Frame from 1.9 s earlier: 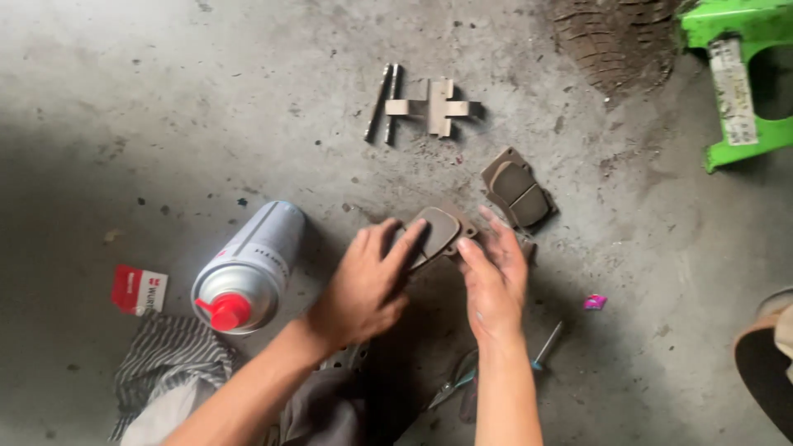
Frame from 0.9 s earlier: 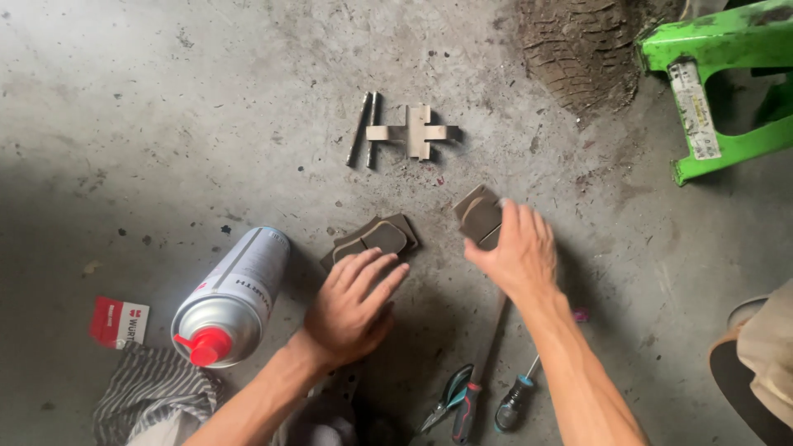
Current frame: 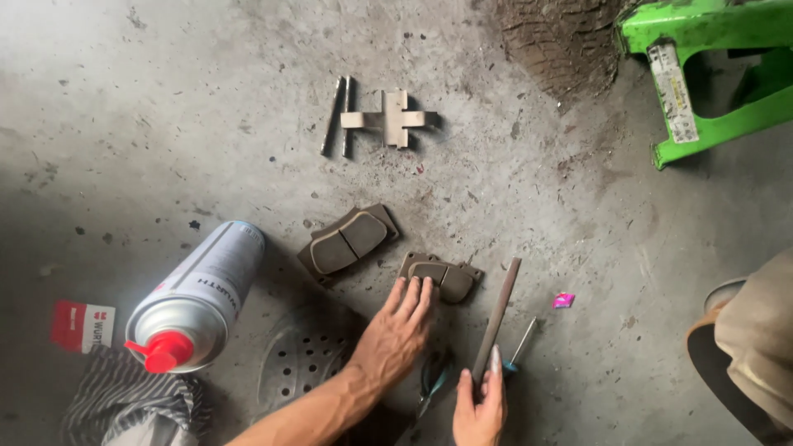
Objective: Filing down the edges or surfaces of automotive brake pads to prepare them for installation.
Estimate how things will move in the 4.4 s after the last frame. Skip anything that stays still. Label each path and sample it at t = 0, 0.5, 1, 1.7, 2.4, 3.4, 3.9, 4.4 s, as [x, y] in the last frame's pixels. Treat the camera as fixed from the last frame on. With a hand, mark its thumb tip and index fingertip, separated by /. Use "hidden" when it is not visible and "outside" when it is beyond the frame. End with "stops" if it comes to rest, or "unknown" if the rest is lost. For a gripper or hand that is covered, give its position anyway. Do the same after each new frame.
metal file with red and black handle: [487, 347] [432, 343] [450, 303] [442, 345] [442, 308] [451, 320] [439, 319] [440, 332]
left hand: [424, 342]/[432, 306] [406, 339]/[401, 319] [414, 338]/[416, 310] [407, 335]/[403, 313] [413, 340]/[412, 312] [407, 331]/[407, 301] [405, 325]/[405, 301] [405, 317]/[418, 281]
right hand: [461, 373]/[491, 349] [415, 378]/[435, 352] [425, 364]/[441, 338] [425, 368]/[444, 344] [415, 377]/[430, 352] [419, 363]/[439, 340] [414, 367]/[430, 338] [416, 364]/[437, 340]

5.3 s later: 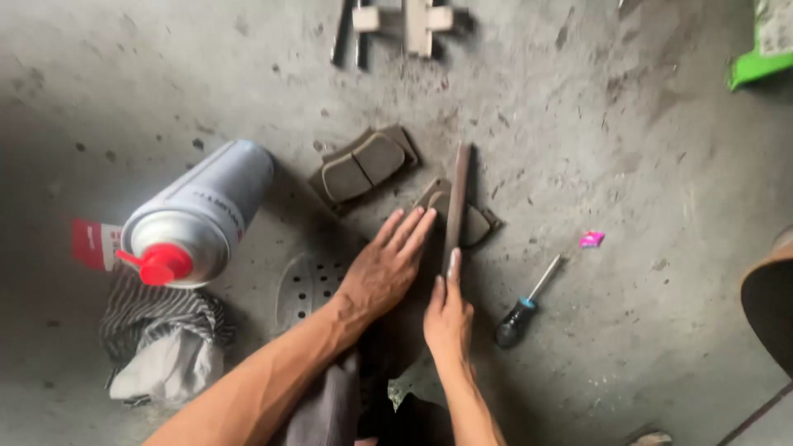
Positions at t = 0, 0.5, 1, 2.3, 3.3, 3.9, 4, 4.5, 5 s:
brake pad with grooved gray lining: [457, 216] [457, 220] [452, 219] [453, 225] [480, 218] [495, 219] [494, 222] [486, 241] [478, 259]
metal file with red and black handle: [452, 235] [445, 252] [441, 268] [466, 274] [483, 303] [470, 323] [473, 319] [477, 323] [467, 315]
left hand: [415, 281]/[418, 253] [411, 274]/[417, 239] [406, 271]/[410, 235] [411, 279]/[415, 239] [447, 252]/[480, 197] [667, 275]/[767, 322] [664, 279]/[763, 335] [645, 262]/[730, 324] [610, 295]/[701, 334]
right hand: [437, 308]/[456, 277] [430, 300]/[446, 269] [436, 307]/[451, 274] [443, 313]/[464, 288] [442, 313]/[466, 285] [440, 327]/[460, 299] [438, 326]/[458, 298] [445, 327]/[465, 300] [439, 322]/[452, 294]

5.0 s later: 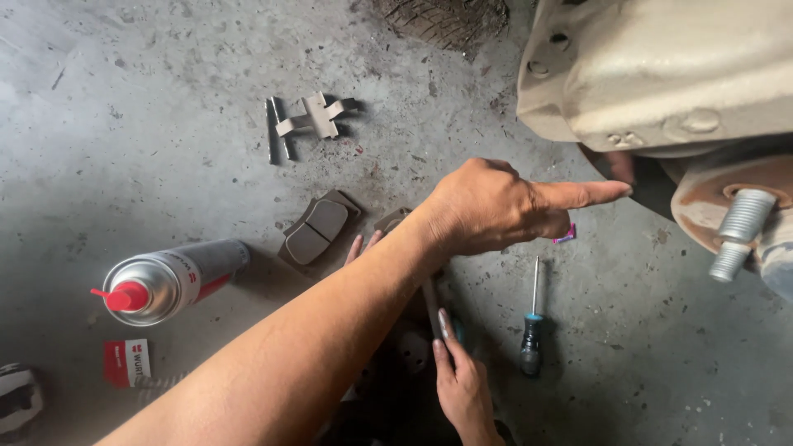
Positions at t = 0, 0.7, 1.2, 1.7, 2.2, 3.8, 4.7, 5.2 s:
brake pad with grooved gray lining: [396, 228] [405, 231] [398, 232] [392, 232] [402, 227] [403, 240] [403, 237] [399, 247]
metal file with red and black handle: [431, 301] [423, 228] [423, 228] [423, 228] [434, 295] [445, 299] hidden hidden
left hand: [537, 223]/[614, 207] [585, 237]/[647, 186] [505, 170]/[601, 165] [599, 234]/[634, 207] [520, 172]/[619, 180] [386, 287]/[393, 250] [382, 289]/[391, 244] [371, 307]/[386, 256]
right hand: [436, 340]/[442, 310] [583, 245]/[686, 237] [591, 251]/[691, 245] [567, 253]/[682, 246] [426, 317]/[444, 288] outside unknown

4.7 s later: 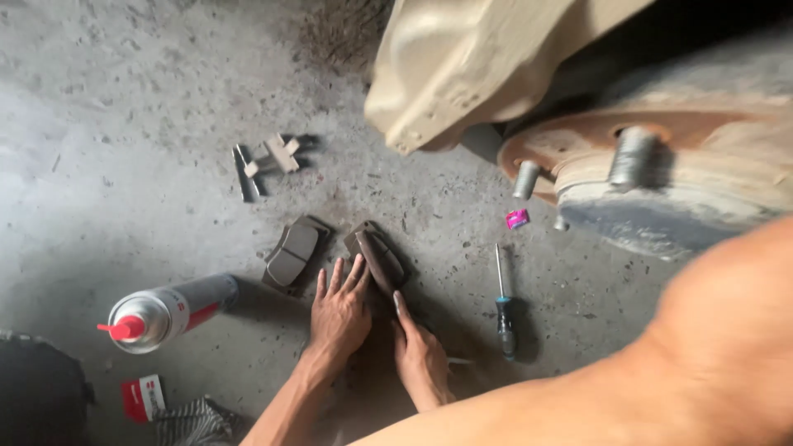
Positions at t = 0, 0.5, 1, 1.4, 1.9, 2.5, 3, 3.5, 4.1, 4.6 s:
brake pad with grooved gray lining: [377, 256] [372, 265] [385, 275] [395, 283] [386, 274] [382, 261] [384, 262] [381, 255] [379, 257] [387, 253]
metal file with red and black handle: hidden hidden hidden [421, 319] [410, 297] [398, 279] [415, 300] [402, 288] [408, 312] [420, 304]
left hand: [365, 305]/[366, 264] [354, 322]/[360, 275] [772, 243]/[786, 124] [384, 322]/[386, 288] [369, 324]/[374, 282] [368, 314]/[373, 269] [365, 307]/[373, 267] [367, 310]/[373, 269] [365, 296]/[372, 260] [370, 296]/[373, 255]

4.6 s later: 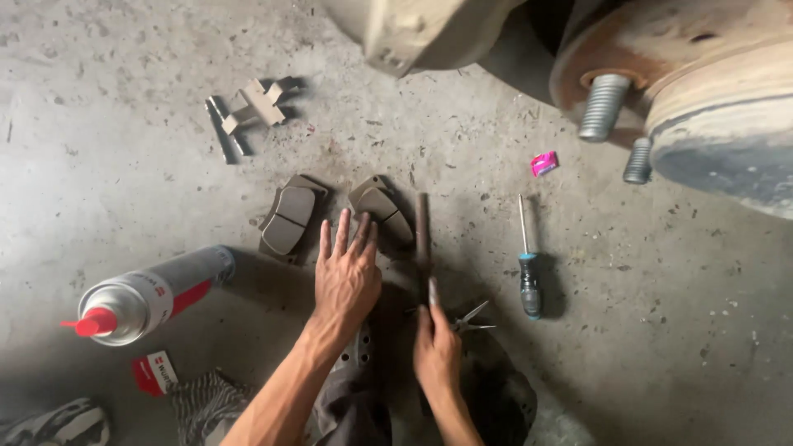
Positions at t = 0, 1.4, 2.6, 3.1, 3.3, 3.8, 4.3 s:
brake pad with grooved gray lining: [384, 214] [379, 245] [373, 248] [380, 234] [378, 240] stops
metal file with red and black handle: [424, 275] [400, 261] [411, 262] [396, 251] [407, 283] [410, 275] [415, 276]
left hand: [368, 262]/[369, 217] [361, 262]/[361, 242] [335, 251]/[334, 233] [367, 262]/[353, 254] [364, 253]/[349, 242] [367, 262]/[351, 258] [365, 264]/[350, 259]
right hand: [420, 306]/[431, 277] [402, 304]/[404, 267] [415, 305]/[421, 271] [403, 307]/[404, 270] [408, 311]/[409, 273] [407, 316]/[416, 286] [412, 326]/[421, 294]

